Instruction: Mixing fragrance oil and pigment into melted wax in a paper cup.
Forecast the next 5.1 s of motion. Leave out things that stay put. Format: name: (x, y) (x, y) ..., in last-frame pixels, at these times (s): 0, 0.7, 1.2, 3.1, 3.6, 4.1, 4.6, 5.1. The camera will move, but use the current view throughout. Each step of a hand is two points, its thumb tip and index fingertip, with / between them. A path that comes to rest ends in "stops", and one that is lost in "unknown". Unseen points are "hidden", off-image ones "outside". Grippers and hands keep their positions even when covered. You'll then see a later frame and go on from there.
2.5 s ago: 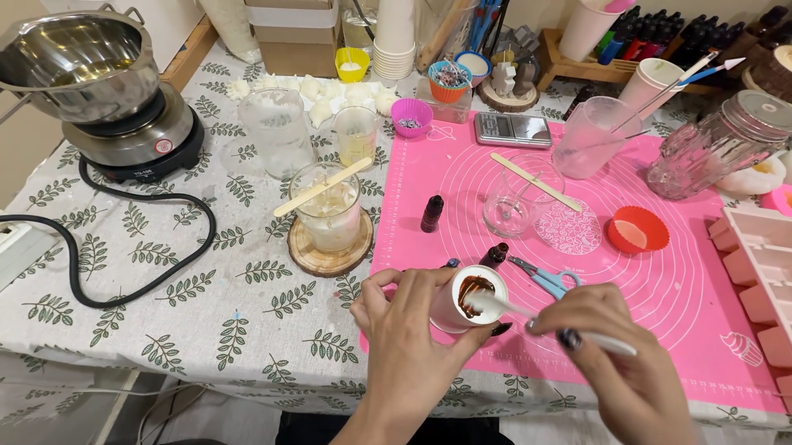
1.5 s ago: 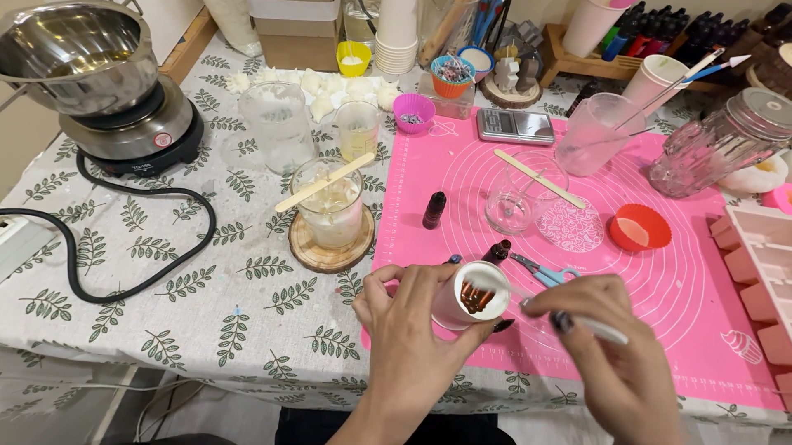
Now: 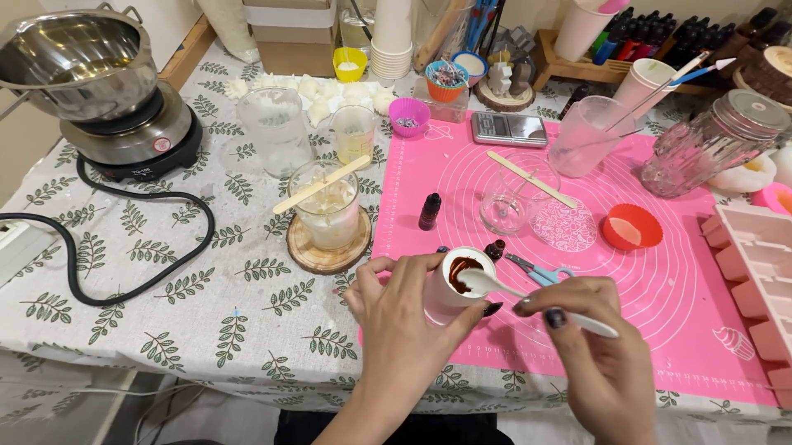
white plastic spoon: (532, 302) (527, 291) (526, 305) hidden hidden (374, 183) (446, 150) (441, 138)
orange pigment bottle: hidden hidden hidden hidden hidden outside (462, 206) (481, 228)
black cap of the orange bottle: hidden hidden hidden hidden hidden outside (504, 199) (530, 231)
left hand: (484, 313)/(440, 260) (479, 315)/(442, 255) (404, 318)/(373, 277) unknown
right hand: (551, 310)/(532, 301) (544, 305)/(528, 296) (532, 322)/(522, 300) (695, 17)/(693, 11) (687, 20)/(689, 9) outside (516, 200)/(505, 188) (535, 240)/(527, 214)

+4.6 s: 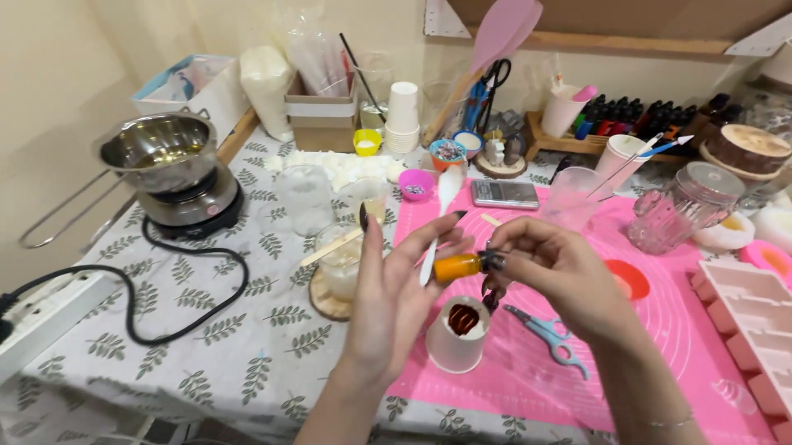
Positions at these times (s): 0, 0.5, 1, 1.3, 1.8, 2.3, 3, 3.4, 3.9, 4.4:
white plastic spoon: (441, 222) (436, 214) (432, 207) (433, 206) (430, 212) (431, 220) (463, 268) (476, 276) (345, 264) (390, 269)
orange pigment bottle: (459, 266) (472, 284) (478, 292) (456, 301) (494, 297) (467, 298) (492, 295) (504, 337) (431, 331) (416, 313)
black cap of the orange bottle: (494, 260) (513, 287) (519, 292) (493, 300) (536, 299) (502, 295) (525, 272) (487, 325) (433, 315) (419, 300)
left hand: (367, 225)/(455, 221) (335, 217)/(451, 203) (341, 208)/(447, 188) (340, 208)/(449, 185) (339, 212)/(444, 196) (360, 218)/(448, 202) (464, 310)/(467, 293) (476, 336)/(477, 311) (347, 333)/(375, 284) (181, 297)/(186, 270)
right hand: (503, 261)/(494, 250) (517, 295)/(510, 273) (515, 294)/(519, 279) (502, 301)/(495, 288) (538, 289)/(536, 282) (513, 298)/(508, 281) (503, 303)/(501, 277) (515, 342)/(491, 322) (413, 344)/(396, 324) (389, 316)/(380, 306)

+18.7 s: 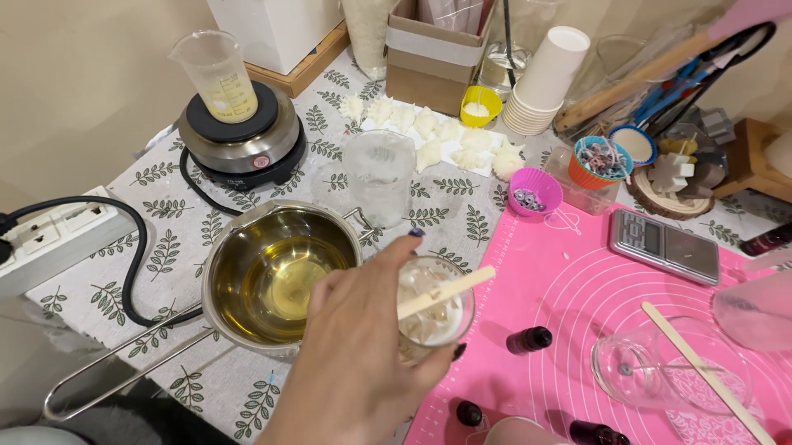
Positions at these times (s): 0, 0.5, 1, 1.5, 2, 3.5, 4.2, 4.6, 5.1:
candle glass with wooden stick on top: (428, 309) (419, 297) (412, 319) stops
left hand: (450, 351)/(408, 238) (438, 349)/(402, 213) outside outside outside outside outside outside outside

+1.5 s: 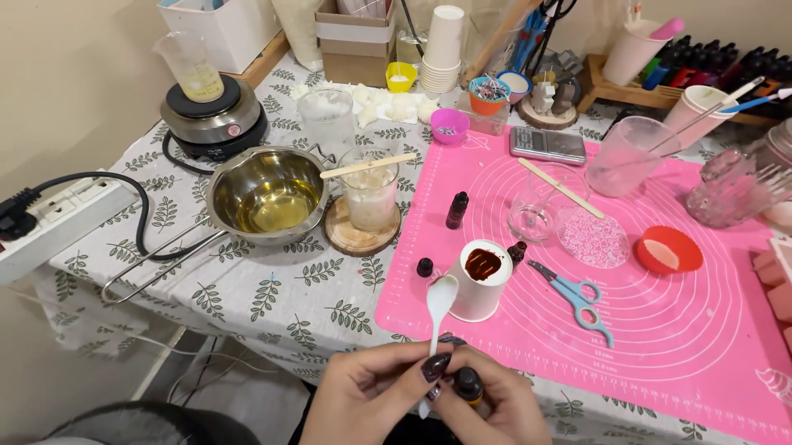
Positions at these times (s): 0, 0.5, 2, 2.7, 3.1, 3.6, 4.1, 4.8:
white plastic spoon: (434, 339) (408, 300) (382, 300) (435, 303) (429, 247) (409, 245) (409, 263) (415, 260)
orange pigment bottle: (470, 394) (515, 354) (441, 360) (484, 351) (503, 321) (553, 244) (522, 234) (520, 233)
black cap of the orange bottle: (467, 379) (512, 337) (403, 341) (444, 341) (431, 272) (411, 282) (409, 300) (412, 302)
left hand: (429, 371)/(446, 347) (400, 320)/(419, 311) (407, 345)/(397, 320) (443, 365)/(447, 320) (443, 280)/(434, 280) (425, 282)/(414, 276) (430, 300)/(415, 293) (433, 304)/(417, 299)
right hand: (436, 394)/(434, 377) (491, 361)/(493, 336) (437, 363)/(445, 336) (496, 348)/(478, 336) (493, 336)/(507, 307) (569, 233)/(550, 237) (512, 226)/(521, 238) (512, 224)/(520, 235)

